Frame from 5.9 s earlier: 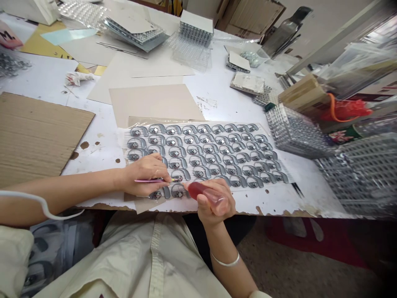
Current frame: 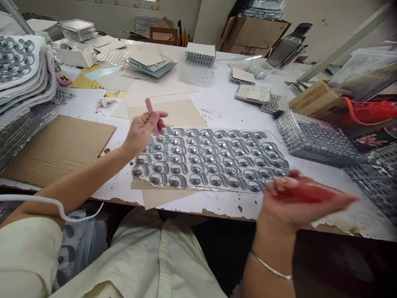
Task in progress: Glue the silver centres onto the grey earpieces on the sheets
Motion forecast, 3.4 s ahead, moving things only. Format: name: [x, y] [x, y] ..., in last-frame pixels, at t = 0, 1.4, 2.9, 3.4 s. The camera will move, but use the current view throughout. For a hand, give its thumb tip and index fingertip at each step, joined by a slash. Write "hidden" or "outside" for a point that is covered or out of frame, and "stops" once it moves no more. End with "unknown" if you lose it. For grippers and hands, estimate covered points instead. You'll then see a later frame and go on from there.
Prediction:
red glue squeeze bottle: hidden [256, 175] [222, 176] [222, 177]
pink-handled tweezers: [152, 115] [191, 211] [189, 210] [188, 210]
left hand: [156, 109]/[165, 115] [200, 203]/[205, 197] [197, 204]/[198, 194] [198, 206]/[197, 194]

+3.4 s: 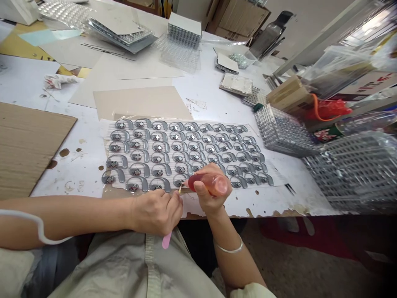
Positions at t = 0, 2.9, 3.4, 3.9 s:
red glue squeeze bottle: [208, 183] hidden hidden [231, 167]

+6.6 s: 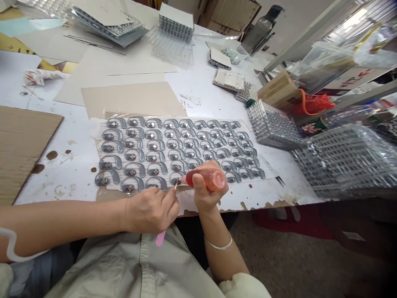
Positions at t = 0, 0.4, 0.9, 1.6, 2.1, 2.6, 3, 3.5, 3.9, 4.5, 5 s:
red glue squeeze bottle: [205, 178] [206, 179] [207, 181] [214, 187] [212, 187] [211, 190] [212, 192] [212, 193] [212, 193] [211, 194] [210, 195]
pink-handled tweezers: [166, 219] [166, 219] [165, 219] [165, 218] [164, 218] [163, 218] [163, 218] [163, 218] [163, 218] [158, 207] [158, 201]
left hand: [175, 205]/[174, 201] [175, 205]/[174, 202] [175, 204]/[174, 201] [174, 203]/[173, 202] [173, 203]/[172, 203] [174, 203]/[173, 202] [174, 203]/[173, 202] [173, 202]/[172, 203] [173, 202]/[172, 203] [166, 195]/[169, 196] [172, 194]/[174, 194]
right hand: [194, 173]/[193, 177] [195, 173]/[195, 176] [195, 175]/[197, 176] [206, 182]/[209, 177] [201, 180]/[204, 176] [200, 183]/[204, 179] [201, 184]/[205, 181] [201, 185]/[205, 183] [200, 185]/[205, 183] [199, 187]/[204, 184] [198, 188]/[202, 184]

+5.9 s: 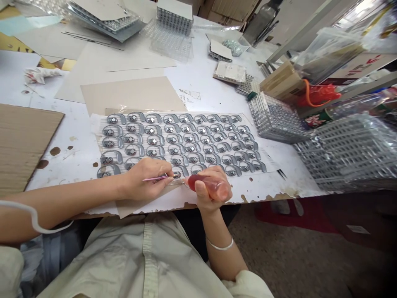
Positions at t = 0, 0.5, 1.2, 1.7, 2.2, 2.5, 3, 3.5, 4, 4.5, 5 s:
red glue squeeze bottle: [208, 186] [206, 186] [206, 185] [250, 139] [212, 149] [208, 150] [200, 152] [201, 151] [201, 150] [202, 152] [203, 154]
pink-handled tweezers: [158, 178] [158, 176] [158, 175] [164, 161] [164, 189] stops
left hand: [171, 177]/[171, 180] [171, 175]/[170, 179] [169, 176]/[170, 179] [178, 162]/[180, 161] [171, 177]/[177, 174] [173, 178]/[175, 177] stops
right hand: [196, 179]/[200, 176] [194, 179]/[199, 175] [195, 180]/[198, 174] [261, 127]/[246, 134] [200, 144]/[201, 148] [194, 147]/[199, 152] [187, 149]/[192, 154] [187, 149]/[193, 154] [189, 148]/[193, 153] [189, 149]/[194, 150] [187, 151]/[193, 152]

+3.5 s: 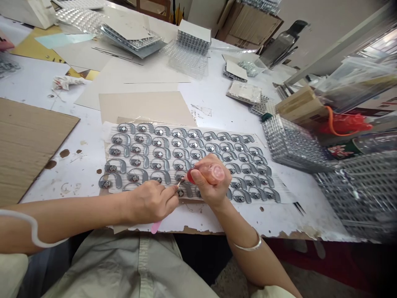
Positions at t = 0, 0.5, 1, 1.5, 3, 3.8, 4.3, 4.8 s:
red glue squeeze bottle: [207, 174] [208, 173] [208, 174] [209, 177] [212, 195] [212, 200] [210, 202] [210, 203]
right hand: [192, 169]/[198, 175] [194, 168]/[199, 174] [195, 169]/[199, 170] [192, 171]/[199, 173] [203, 189]/[208, 186] [200, 192]/[209, 189] [197, 195]/[206, 191] [197, 195]/[206, 193]

